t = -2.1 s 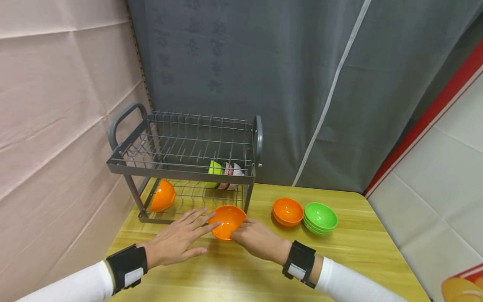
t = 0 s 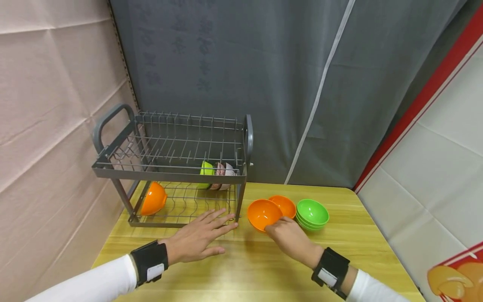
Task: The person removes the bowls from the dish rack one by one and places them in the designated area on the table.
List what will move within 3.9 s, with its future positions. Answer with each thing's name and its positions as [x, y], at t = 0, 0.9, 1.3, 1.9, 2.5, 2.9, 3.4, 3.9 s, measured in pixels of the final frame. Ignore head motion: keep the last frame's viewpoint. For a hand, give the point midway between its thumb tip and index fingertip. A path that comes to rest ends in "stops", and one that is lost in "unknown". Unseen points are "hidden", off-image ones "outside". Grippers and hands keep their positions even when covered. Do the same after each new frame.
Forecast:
orange bowl: [264, 215] [281, 203] stops
right hand: [274, 238] [288, 222] [282, 222] [266, 223] [248, 234] [238, 238] [228, 238] unknown

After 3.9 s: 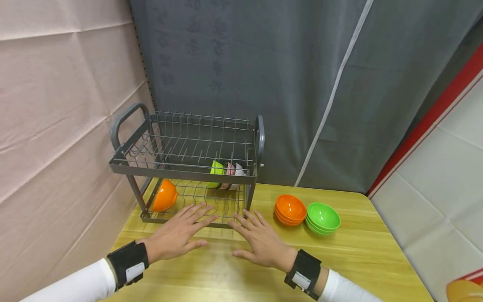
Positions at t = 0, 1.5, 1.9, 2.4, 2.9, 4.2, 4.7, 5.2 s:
orange bowl: [165, 195] [166, 195] [166, 195] [170, 195] [178, 197] [200, 209] [204, 212] [204, 214]
left hand: [213, 231] [161, 191] [160, 197] [164, 198] [175, 204] [195, 230] [198, 233] [198, 235]

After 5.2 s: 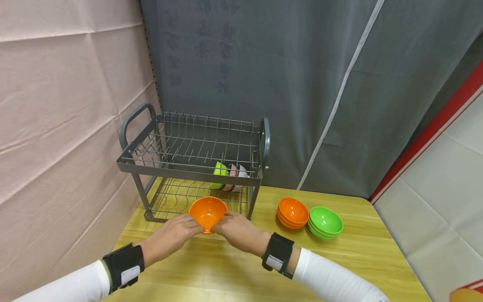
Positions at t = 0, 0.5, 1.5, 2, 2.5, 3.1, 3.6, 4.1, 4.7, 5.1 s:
orange bowl: [208, 214] [211, 215] [218, 219] [224, 221] [232, 223] [242, 224] [253, 227] [261, 229] [268, 231] [283, 213]
left hand: [201, 235] [205, 238] [207, 238] [212, 238] [218, 238] [226, 240] unknown
right hand: [216, 235] [218, 236] [225, 241] [231, 242] [239, 245] [250, 247] [260, 251] [270, 254] [277, 255] [290, 236]

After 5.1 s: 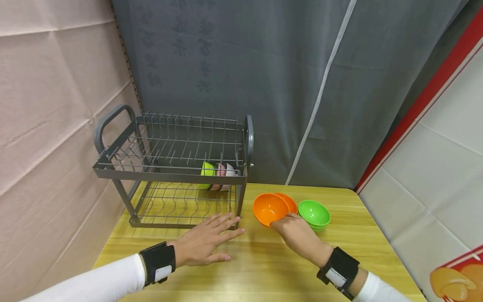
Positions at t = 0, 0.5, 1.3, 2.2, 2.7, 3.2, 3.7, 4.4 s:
orange bowl: [271, 210] [284, 200] stops
right hand: [279, 232] [293, 220] [291, 218] [281, 215] [271, 219] [260, 228] [249, 234] [233, 243]

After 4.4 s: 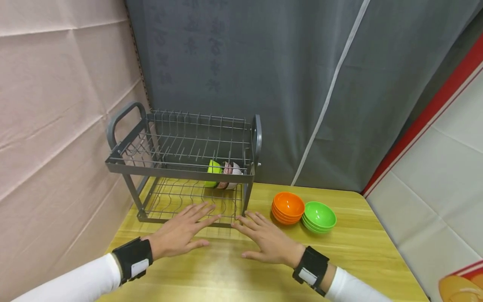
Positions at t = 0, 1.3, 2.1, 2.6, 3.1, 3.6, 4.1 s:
left hand: [215, 231] [209, 188] [208, 169] [211, 171] [208, 168] [206, 166] [202, 170]

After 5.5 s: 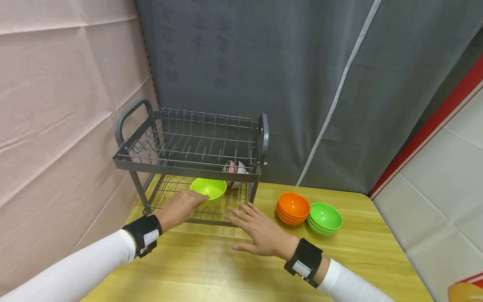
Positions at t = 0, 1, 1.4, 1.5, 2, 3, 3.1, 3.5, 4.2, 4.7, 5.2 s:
lime green bowl: [208, 190] [217, 206] [222, 211] [223, 212] [224, 215] [236, 221] [239, 222] [249, 222] [269, 223] [285, 226] [298, 231]
left hand: [204, 203] [210, 224] [214, 229] [215, 231] [214, 234] [224, 246] [225, 247] [227, 249] [234, 253] stops
right hand: [229, 233] [223, 233] [225, 234] [226, 234] [232, 237] [246, 245] [249, 245] [259, 247] [280, 247] [293, 251] [305, 255]

